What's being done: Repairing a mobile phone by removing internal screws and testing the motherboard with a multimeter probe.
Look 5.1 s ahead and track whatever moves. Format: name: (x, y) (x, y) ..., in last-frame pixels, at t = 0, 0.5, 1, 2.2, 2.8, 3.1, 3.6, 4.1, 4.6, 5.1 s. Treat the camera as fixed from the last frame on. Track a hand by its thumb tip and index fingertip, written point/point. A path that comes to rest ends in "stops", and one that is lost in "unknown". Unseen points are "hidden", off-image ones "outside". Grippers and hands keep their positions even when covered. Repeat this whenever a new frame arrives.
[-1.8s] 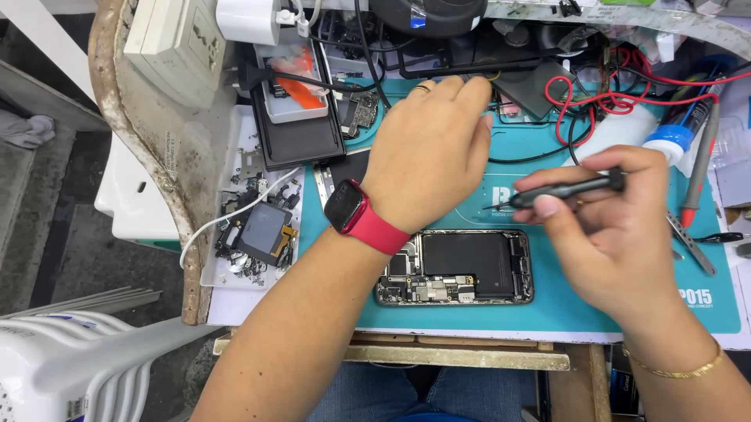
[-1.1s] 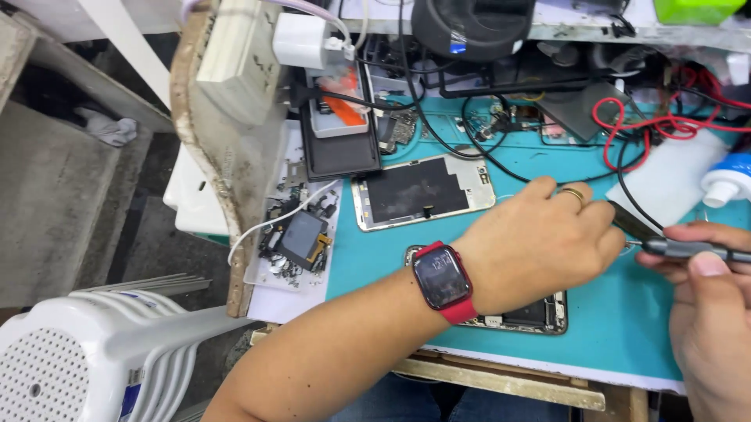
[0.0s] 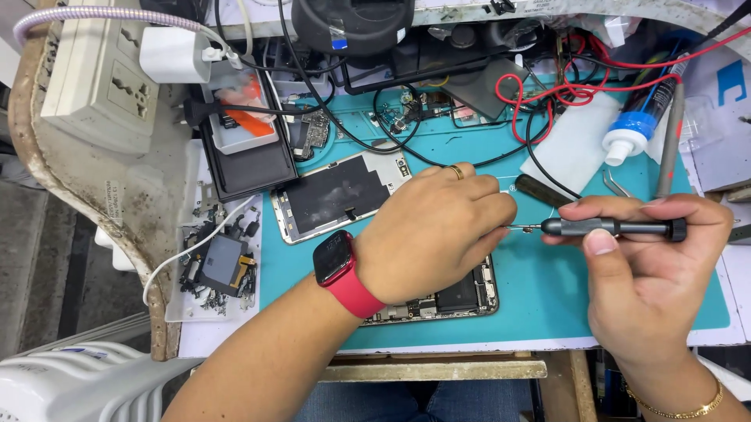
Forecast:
dark grey precision screwdriver: (598, 229) (597, 227) (557, 306) (533, 313) (534, 309) (528, 314) (531, 313) (526, 316) (558, 294) (513, 251)
left hand: (507, 233)/(490, 227) (507, 232)/(490, 225) (465, 269)/(467, 221) (382, 77)/(367, 64) (293, 66)/(288, 50) (306, 68)/(303, 55) (313, 70)/(310, 58) (319, 71)/(319, 60) (321, 68)/(317, 59) (372, 83)/(378, 81)
right hand: (600, 231)/(652, 218) (596, 233)/(650, 216) (544, 317)/(590, 264) (517, 331)/(520, 283) (525, 330)/(521, 274) (535, 326)/(513, 284) (529, 342)/(528, 285) (515, 323)/(515, 287) (555, 303)/(586, 290) (538, 275)/(539, 273)

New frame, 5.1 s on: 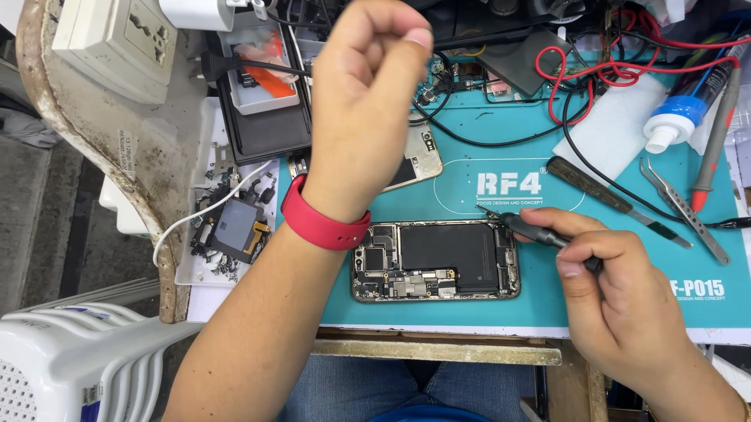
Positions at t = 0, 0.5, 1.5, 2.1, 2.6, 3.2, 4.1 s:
dark grey precision screwdriver: (543, 236) (634, 235) (624, 251) (626, 252) (592, 299) (583, 296) (566, 306)
left hand: (418, 39)/(425, 37) (510, 220)/(505, 205) (518, 220)/(511, 224) (510, 226)/(510, 211) (440, 57)/(438, 27) (414, 38)/(401, 26) (414, 42)/(397, 54)
right hand: (569, 262)/(570, 260) (677, 251)/(693, 241) (667, 269)/(683, 256) (675, 269)/(691, 252) (606, 305)/(606, 264) (598, 302)/(597, 265) (579, 317)/(562, 280)

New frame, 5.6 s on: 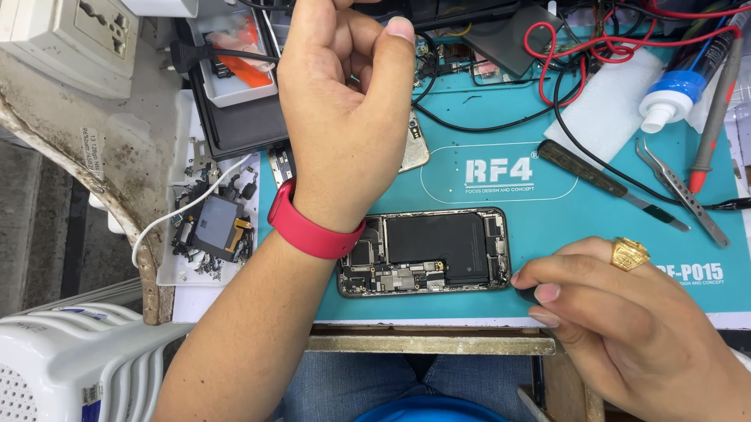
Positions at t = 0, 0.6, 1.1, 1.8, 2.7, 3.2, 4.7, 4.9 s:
dark grey precision screwdriver: (549, 299) (555, 219) (521, 222) (649, 224) (645, 225) (657, 219) (648, 231) (647, 231)
left hand: (397, 24)/outside (400, 25)/outside (423, 38)/(419, 10) (520, 196)/(515, 184) (511, 198)/(507, 203) (488, 88)/(478, 99) (519, 184)/(515, 198) (528, 204)/(517, 199)
right hand: (555, 309)/(548, 293) (586, 248)/(592, 248) (552, 250)/(550, 253) (728, 253)/(721, 213) (725, 255)/(718, 218) (739, 246)/(666, 197) (729, 265)/(726, 232) (724, 263)/(722, 230)

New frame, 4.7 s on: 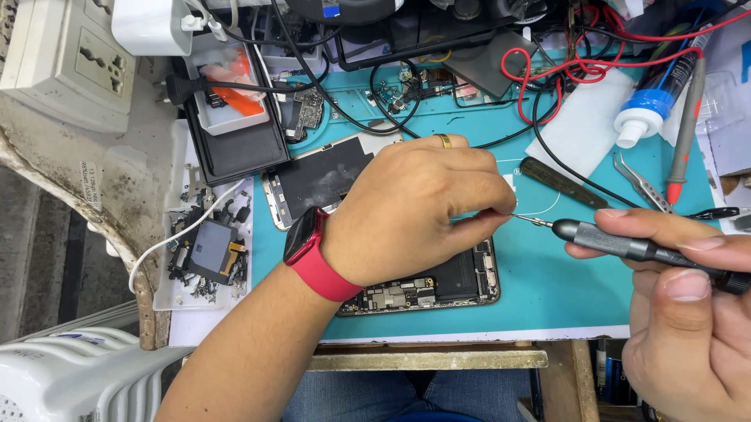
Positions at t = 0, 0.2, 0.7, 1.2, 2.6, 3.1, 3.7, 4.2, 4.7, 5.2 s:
dark grey precision screwdriver: (624, 246) (623, 246) (625, 247) (622, 246) (620, 243) (569, 284) (560, 286) (562, 287) (558, 289) (549, 291)
left hand: (501, 204)/(497, 218) (510, 223)/(500, 218) (509, 209)/(499, 221) (508, 210)/(499, 221) (504, 223)/(502, 211) (416, 92)/(414, 51) (368, 65)/(338, 19) (374, 64)/(351, 37) (374, 67)/(352, 60) (375, 69)/(354, 67)
right hand: (700, 279)/(696, 246) (696, 277)/(692, 245) (706, 282)/(697, 246) (699, 279)/(695, 246) (692, 277)/(684, 245) (589, 287)/(590, 236) (579, 287)/(573, 240) (581, 289)/(577, 242) (581, 291)/(575, 245) (566, 301)/(558, 251)

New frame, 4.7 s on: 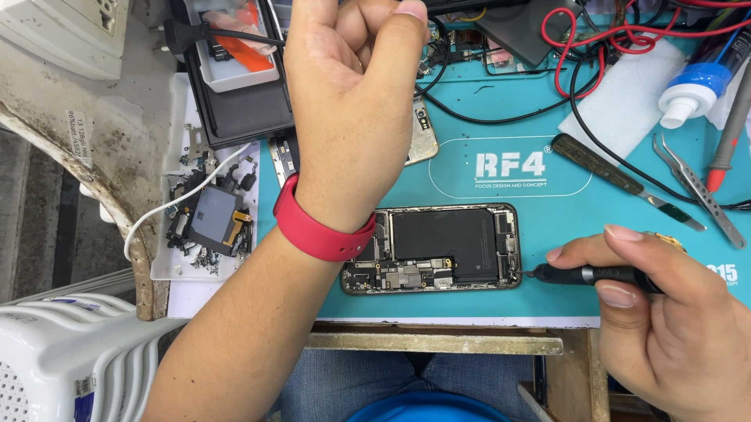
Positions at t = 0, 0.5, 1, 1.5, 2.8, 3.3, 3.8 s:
dark grey precision screwdriver: (590, 275) (581, 278) (575, 281) (577, 279) (594, 203) (665, 223) (674, 231)
left hand: (412, 10)/outside (414, 12)/(391, 7) (414, 17)/(392, 16) (416, 17)/(397, 8) (483, 100)/(492, 83) (528, 218)/(520, 204) (528, 206)/(527, 210)
right hand: (614, 279)/(615, 230) (597, 289)/(598, 235) (582, 298)/(584, 248) (578, 301)/(587, 248) (640, 225)/(650, 209) (734, 242)/(744, 206) (750, 249)/outside

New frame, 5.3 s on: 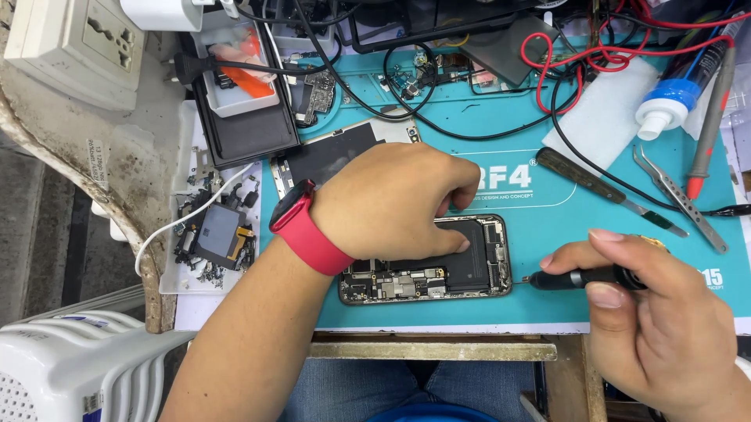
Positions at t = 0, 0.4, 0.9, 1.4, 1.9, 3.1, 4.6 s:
dark grey precision screwdriver: (581, 279) (576, 279) (566, 284) (567, 281) (564, 287) (539, 218) (584, 220)
left hand: (461, 244)/(450, 212) (461, 243)/(448, 213) (460, 244)/(448, 214) (463, 244)/(448, 214) (460, 244)/(447, 217) (441, 172)/(463, 165) (479, 203)/(475, 205)
right hand: (602, 282)/(600, 232) (597, 280)/(593, 234) (569, 300)/(572, 253) (571, 295)/(576, 247) (570, 299)/(560, 254) (567, 244)/(567, 244) (619, 234)/(634, 224)

